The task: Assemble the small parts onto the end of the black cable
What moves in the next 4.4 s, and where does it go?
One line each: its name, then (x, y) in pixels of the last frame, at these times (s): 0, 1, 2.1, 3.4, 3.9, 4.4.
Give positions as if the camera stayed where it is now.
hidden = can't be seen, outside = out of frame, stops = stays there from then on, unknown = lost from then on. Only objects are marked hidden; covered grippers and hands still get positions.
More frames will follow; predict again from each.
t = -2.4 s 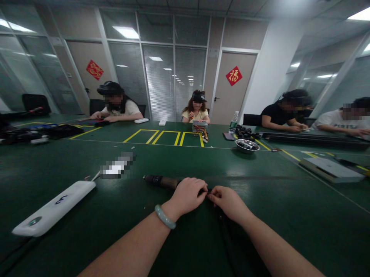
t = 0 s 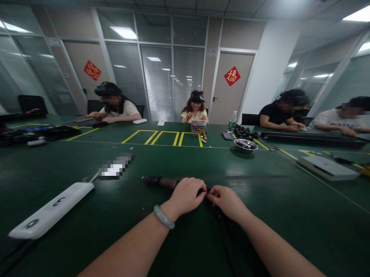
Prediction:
black cable with thick cylindrical end: (166, 183) (174, 184) (175, 185) (170, 181) stops

